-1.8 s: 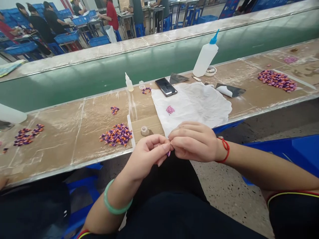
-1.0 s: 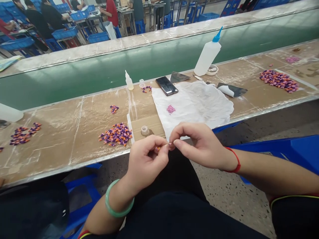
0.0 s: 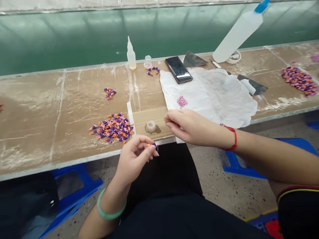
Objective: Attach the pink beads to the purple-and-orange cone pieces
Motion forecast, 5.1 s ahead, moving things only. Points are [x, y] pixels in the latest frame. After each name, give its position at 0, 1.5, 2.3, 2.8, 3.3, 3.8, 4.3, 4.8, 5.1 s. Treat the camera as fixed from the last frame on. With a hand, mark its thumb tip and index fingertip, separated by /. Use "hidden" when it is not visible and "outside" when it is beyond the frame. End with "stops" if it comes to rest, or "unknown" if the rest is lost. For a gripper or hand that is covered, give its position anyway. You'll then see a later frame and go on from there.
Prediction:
purple-and-orange cone piece: [154, 145] [139, 145] [149, 147] [149, 146] [149, 148] [157, 151] [153, 143] [152, 131] hidden
tiny pink bead: hidden [146, 141] [153, 146] [151, 146] [152, 147] [159, 151] [156, 143] [155, 132] hidden
left hand: [160, 145]/[153, 146] [139, 146]/[138, 148] [150, 150]/[146, 151] [151, 149]/[147, 150] [150, 150]/[149, 150] [156, 151]/[157, 152] [156, 143]/[155, 143] [154, 132]/[152, 133] [115, 110]/[116, 109]
right hand: [168, 124]/[172, 129] [146, 138]/[155, 146] [154, 145]/[163, 152] [154, 144]/[161, 151] [159, 143]/[157, 150] [165, 150]/[165, 157] [162, 140]/[162, 149] [164, 129]/[164, 135] [175, 119]/[176, 127]

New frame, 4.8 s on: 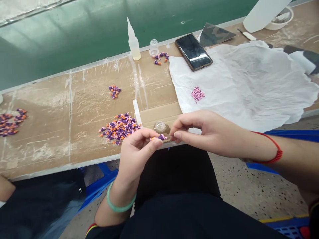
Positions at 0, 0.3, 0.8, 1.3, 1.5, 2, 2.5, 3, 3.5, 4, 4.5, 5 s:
purple-and-orange cone piece: hidden hidden [112, 91] [110, 103] [109, 110] [136, 131] [166, 145] [169, 148] [183, 138] [193, 147] [189, 149] [161, 144]
tiny pink bead: hidden hidden hidden hidden hidden hidden hidden hidden hidden [194, 142] [190, 146] [174, 139]
left hand: [163, 138]/[160, 139] [120, 112]/[121, 110] [115, 99]/[112, 93] [105, 102]/[104, 104] [112, 113]/[108, 112] [135, 133]/[134, 130] [162, 142]/[167, 146] [167, 145]/[171, 150] [184, 135]/[184, 141] [194, 144]/[190, 150] [184, 148]/[187, 157] [163, 147]/[159, 144]
right hand: [175, 134]/[176, 141] [190, 119]/[190, 127] [200, 114]/[199, 122] [217, 101]/[213, 105] [206, 103]/[202, 106] [200, 104]/[198, 107] [199, 106]/[199, 108] [199, 105]/[197, 109] [199, 121]/[197, 130] [202, 140]/[199, 149] [195, 148]/[198, 154] [179, 139]/[185, 145]

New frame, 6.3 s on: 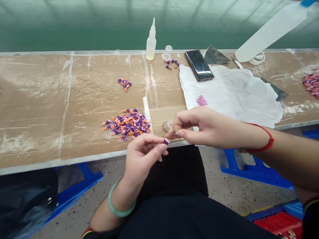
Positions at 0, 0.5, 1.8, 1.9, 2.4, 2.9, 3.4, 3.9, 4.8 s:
purple-and-orange cone piece: [165, 142] [176, 147] [147, 128] [136, 123] hidden hidden hidden hidden hidden
purple-and-orange cone piece: hidden hidden hidden hidden [123, 84] [122, 81] [163, 128] [188, 140] [204, 152]
tiny pink bead: [175, 134] [180, 147] hidden hidden hidden hidden hidden hidden hidden
left hand: [168, 145]/[164, 142] [179, 151]/[174, 147] [151, 130]/[147, 130] [141, 123]/[137, 123] [125, 90]/[123, 90] [124, 83]/[122, 81] [167, 128]/[158, 126] [190, 134]/[187, 132] [213, 145]/[203, 138]
right hand: [176, 134]/[183, 138] [185, 147]/[186, 152] [190, 123]/[186, 127] [193, 117]/[188, 123] [204, 108]/[199, 115] [222, 100]/[216, 106] [202, 107]/[200, 110] [202, 113]/[203, 116] [207, 136]/[213, 140]

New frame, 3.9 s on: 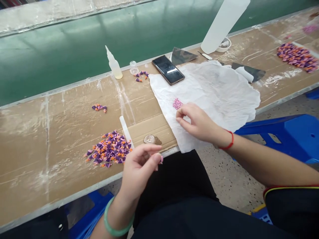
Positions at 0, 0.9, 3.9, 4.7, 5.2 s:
purple-and-orange cone piece: [161, 159] [177, 169] [66, 126] [178, 175] [166, 175]
tiny pink bead: hidden [176, 151] hidden hidden [186, 165]
left hand: [160, 153]/[160, 149] [180, 162]/[176, 152] [68, 120]/[68, 119] [184, 164]/[177, 166] [176, 166]/[180, 176]
right hand: [177, 120]/[179, 123] [178, 150]/[182, 155] [193, 128]/[196, 132] [182, 170]/[185, 167] [190, 164]/[192, 169]

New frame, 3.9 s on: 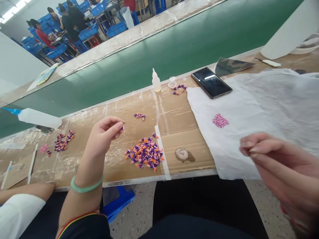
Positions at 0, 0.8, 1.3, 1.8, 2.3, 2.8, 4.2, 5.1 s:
purple-and-orange cone piece: [122, 128] [221, 203] [205, 197] [206, 196] [182, 177] [174, 174] [189, 183] [192, 186]
tiny pink bead: hidden hidden [234, 196] [224, 192] [200, 173] hidden [195, 184] [197, 189]
left hand: [124, 124]/[124, 123] [232, 194]/[220, 193] [218, 193]/[223, 205] [217, 192]/[221, 204] [186, 178]/[182, 177] [179, 179]/[174, 175] [192, 189]/[188, 187] [192, 190]/[191, 190]
right hand: [245, 154]/[248, 160] [230, 200]/[232, 198] [239, 197]/[242, 204] [229, 194]/[237, 208] [204, 173]/[209, 181] [186, 155]/[192, 160] [194, 185]/[201, 190] [203, 188]/[208, 201]

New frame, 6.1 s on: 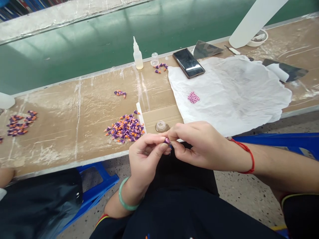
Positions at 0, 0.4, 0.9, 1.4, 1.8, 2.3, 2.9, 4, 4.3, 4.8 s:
purple-and-orange cone piece: [167, 141] [168, 149] [172, 151] [169, 149] [162, 141] [166, 142] [164, 146] hidden hidden hidden
tiny pink bead: [169, 142] [172, 149] [175, 151] [171, 149] [167, 140] [170, 141] [167, 144] hidden hidden hidden
left hand: [168, 144]/[166, 142] [164, 148]/[167, 150] [166, 148]/[171, 151] [164, 147]/[169, 150] [166, 144]/[164, 144] [170, 143]/[167, 143] [173, 148]/[165, 149] [135, 111]/[141, 113] [141, 109]/[142, 111] [147, 126]/[144, 132]
right hand: [172, 139]/[174, 147] [179, 147]/[172, 157] [179, 148]/[179, 158] [172, 143]/[176, 154] [172, 137]/[175, 144] [175, 138]/[179, 146] [174, 141]/[178, 151] [205, 112]/[205, 119] [203, 105]/[199, 107] [198, 104]/[196, 107]

